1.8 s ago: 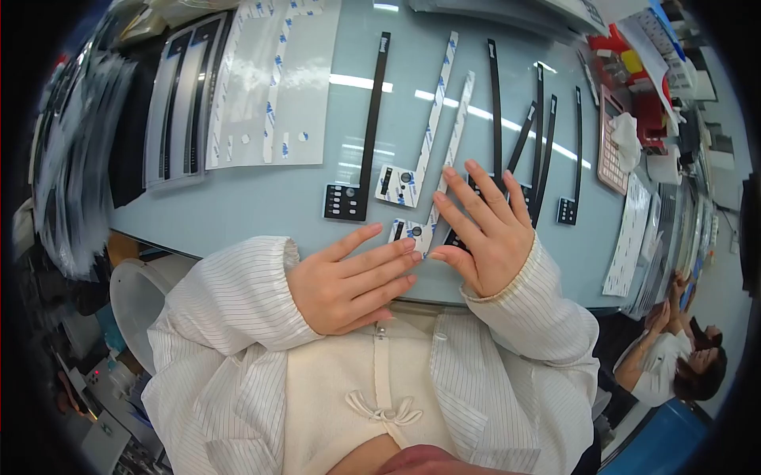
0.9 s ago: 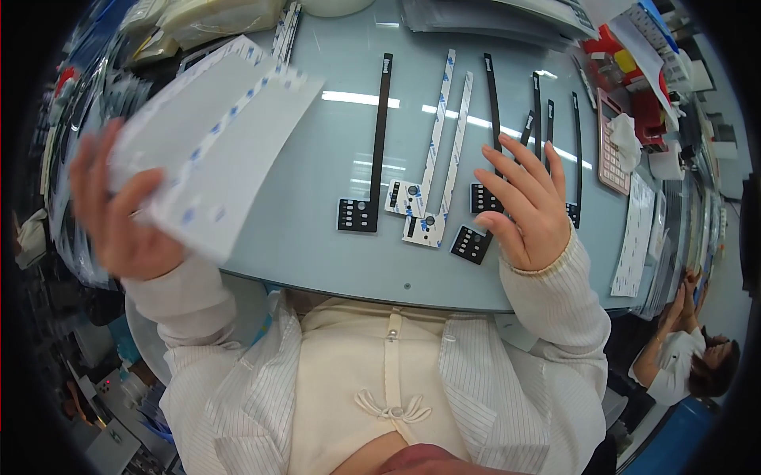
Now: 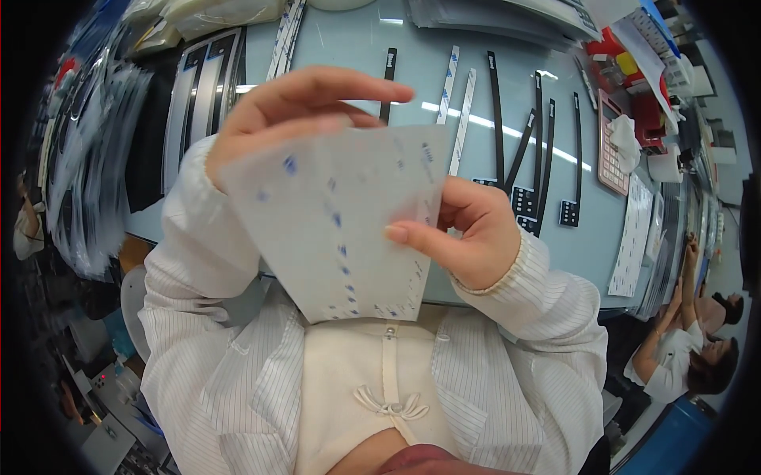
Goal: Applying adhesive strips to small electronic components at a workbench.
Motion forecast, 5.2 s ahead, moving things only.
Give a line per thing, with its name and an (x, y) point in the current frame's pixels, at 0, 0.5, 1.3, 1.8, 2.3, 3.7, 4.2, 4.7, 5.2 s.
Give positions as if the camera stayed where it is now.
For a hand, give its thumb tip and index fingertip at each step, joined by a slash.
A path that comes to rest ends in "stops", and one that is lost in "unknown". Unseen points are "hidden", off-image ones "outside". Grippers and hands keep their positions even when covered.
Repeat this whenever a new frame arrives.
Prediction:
translucent release liner sheet: (345, 220) (352, 218) (344, 266) (334, 269) (254, 147) (254, 137) (265, 165) (269, 166) (263, 140)
white 3M adhesive strip with square end: (426, 214) (406, 242) (387, 263) (367, 254) (177, 160) (284, 113) (282, 124) (282, 138) (309, 140)
white 3M adhesive strip with square end: (342, 249) (333, 234) (335, 277) (321, 294) (228, 188) (243, 160) (257, 186) (249, 204) (258, 204)
left hand: (319, 124)/(379, 105) (319, 177)/(336, 118) (352, 240)/(387, 199) (315, 245)/(303, 224) (154, 381)/(122, 346) (216, 64)/(213, 30) (292, 115)/(286, 54) (297, 131)/(298, 69) (297, 137)/(300, 64)
right hand: (389, 243)/(387, 206) (397, 222)/(395, 186) (395, 198)/(385, 226) (351, 158)/(335, 189) (293, 17)/(268, 34) (285, 99)/(285, 93) (279, 119)/(276, 112) (284, 140)/(266, 118) (322, 153)/(286, 97)

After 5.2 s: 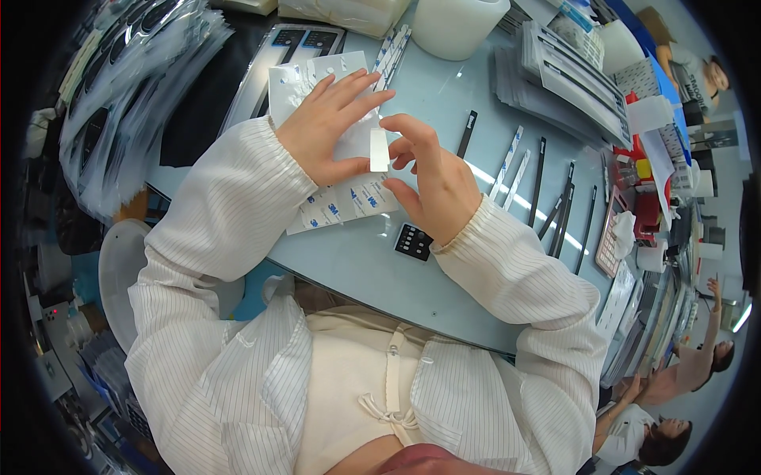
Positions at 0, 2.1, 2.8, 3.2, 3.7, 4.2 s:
translucent release liner sheet: (333, 148) (334, 143) (327, 175) stops
white 3M adhesive strip with square end: (380, 166) (456, 186) (456, 207) stops
white 3M adhesive strip with square end: (308, 208) (308, 193) (315, 175) stops
left hand: (362, 157)/(393, 93) (361, 150)/(387, 88) (360, 293)/(376, 278) (363, 285)/(373, 274) (363, 283)/(371, 274) unknown
right hand: (390, 182)/(390, 124) (450, 203)/(508, 129) (454, 226)/(488, 163) stops

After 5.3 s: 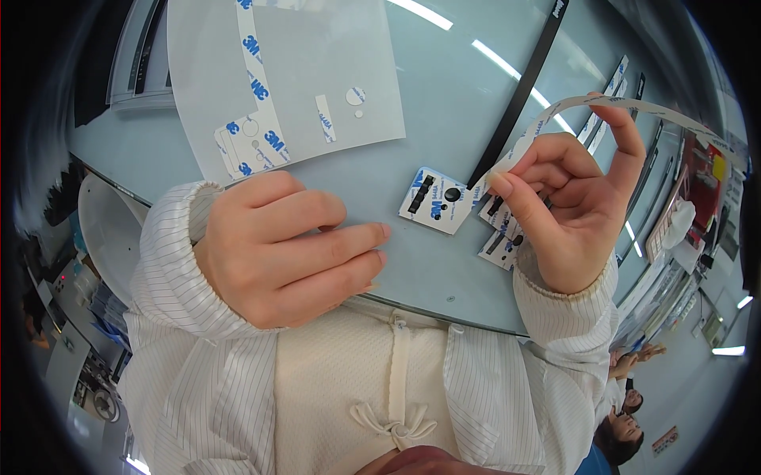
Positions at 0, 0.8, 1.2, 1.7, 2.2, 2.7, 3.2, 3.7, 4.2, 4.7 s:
white 3M adhesive strip with square end: (516, 152) (511, 152) (511, 152) (508, 145) (510, 136) (513, 127) (494, 129) (491, 134) (486, 135) (489, 129)
black L-shaped keypad panel: (511, 113) (511, 113) (511, 113) (511, 113) (517, 96) (508, 107) (507, 101) (508, 101) (518, 86) (493, 121)
right hand: (503, 185)/(587, 93) (500, 185)/(586, 95) (499, 186)/(588, 99) (492, 186)/(583, 103) (496, 189)/(550, 129) (516, 147)/(547, 100) (507, 125)/(529, 99) (506, 124)/(530, 101) (502, 121)/(528, 98) (516, 101)/(532, 93)

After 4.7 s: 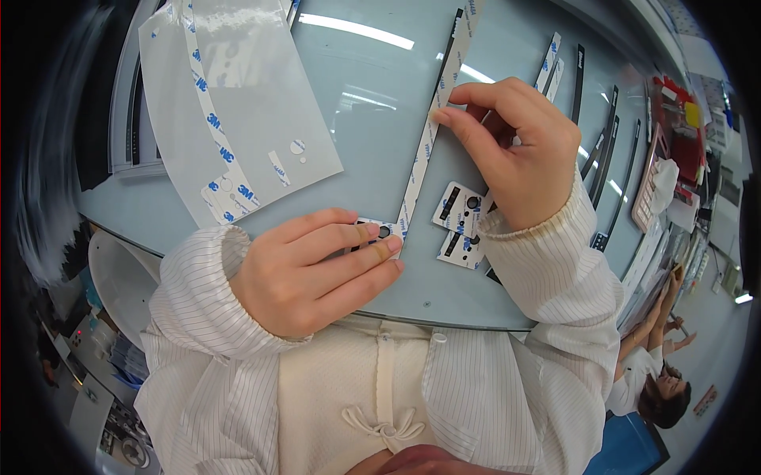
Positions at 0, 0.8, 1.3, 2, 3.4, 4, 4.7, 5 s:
translucent release liner sheet: (235, 101) (235, 101) (235, 101) (235, 101) (235, 101) (220, 77) (187, 41) (546, 320)
white 3M adhesive strip with square end: (426, 145) (428, 140) (426, 132) (422, 132) (444, 103) stops
white 3M adhesive strip with square end: (212, 116) (212, 116) (212, 116) (212, 116) (212, 116) (200, 84) (172, 90) (545, 351)
black L-shaped keypad panel: (428, 137) (428, 140) (426, 132) (422, 132) (444, 103) stops
left hand: (364, 276)/(389, 256) (361, 276)/(386, 256) (362, 271)/(384, 256) (361, 264)/(382, 250) (232, 183)/(252, 127) (196, 87)/(162, 5) unknown
right hand: (446, 113)/(459, 100) (466, 60)/(475, 51) (467, 75)/(454, 40) (436, 195)/(417, 143) (468, 253)/(491, 203) (502, 269)/(522, 235) (562, 276)/(601, 230) (693, 355)/(699, 215)

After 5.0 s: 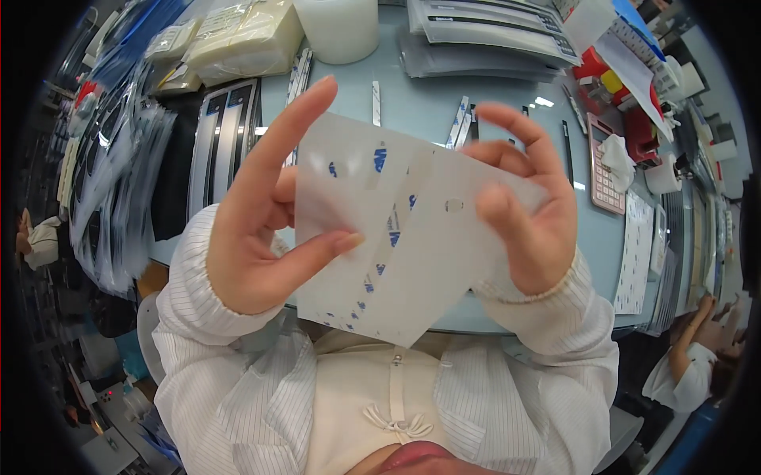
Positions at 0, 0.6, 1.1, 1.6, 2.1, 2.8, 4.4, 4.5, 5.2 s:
translucent release liner sheet: (398, 226) (416, 267) (386, 254) (362, 210) (362, 194) (362, 194) (384, 173) (384, 173) (392, 167)
white 3M adhesive strip with square end: (390, 232) (399, 273) (375, 259) (335, 238) (343, 186) (358, 180) (393, 184) (392, 184) (450, 167)
left hand: (341, 235)/(287, 86) (363, 251)/(353, 113) (344, 211)/(347, 191) (224, 429)/(215, 402) (328, 143)/(336, 128) (333, 138)/(328, 79) (379, 182)/(375, 135) (379, 182)/(375, 136) (378, 188)/(377, 135)
right hand: (505, 188)/(479, 129) (419, 192)/(409, 200) (412, 172)/(403, 185) (400, 105)/(406, 117) (387, 174)/(391, 141) (379, 174)/(382, 167) (404, 206)/(411, 126) (402, 206)/(411, 126) (445, 189)/(497, 104)

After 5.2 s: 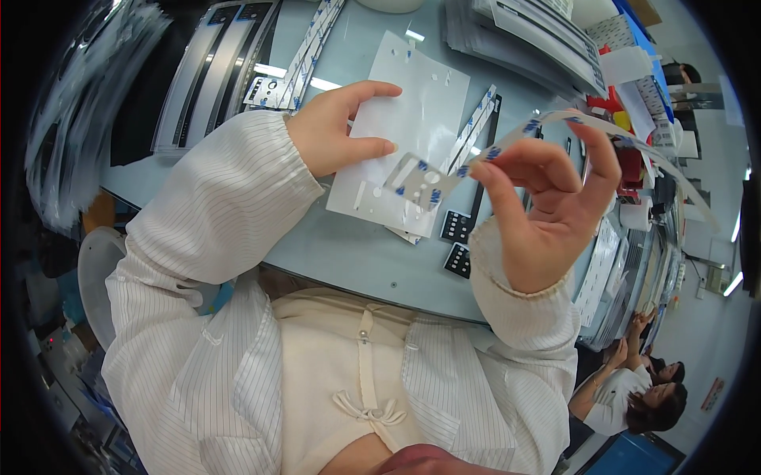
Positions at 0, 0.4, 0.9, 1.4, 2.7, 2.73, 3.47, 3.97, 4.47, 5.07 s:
translucent release liner sheet: (401, 131) (348, 127) stops
white 3M adhesive strip with square end: (493, 152) (556, 191) (521, 179) (513, 182) (496, 188) (495, 188) (494, 189) (494, 189) (499, 189) (505, 190)
left hand: (386, 149)/(398, 94) (294, 117)/(314, 69) (389, 274)/(429, 245) (393, 268)/(430, 240) (386, 254)/(406, 238) (385, 254)/(405, 238) (396, 257)/(412, 241) unknown
right hand: (480, 172)/(568, 115) (550, 201)/(603, 170) (517, 191)/(564, 152) (503, 200)/(542, 157) (485, 207)/(524, 155) (485, 208)/(524, 155) (485, 208)/(523, 156) (485, 207)/(522, 155) (489, 207)/(524, 154) (495, 205)/(533, 151)

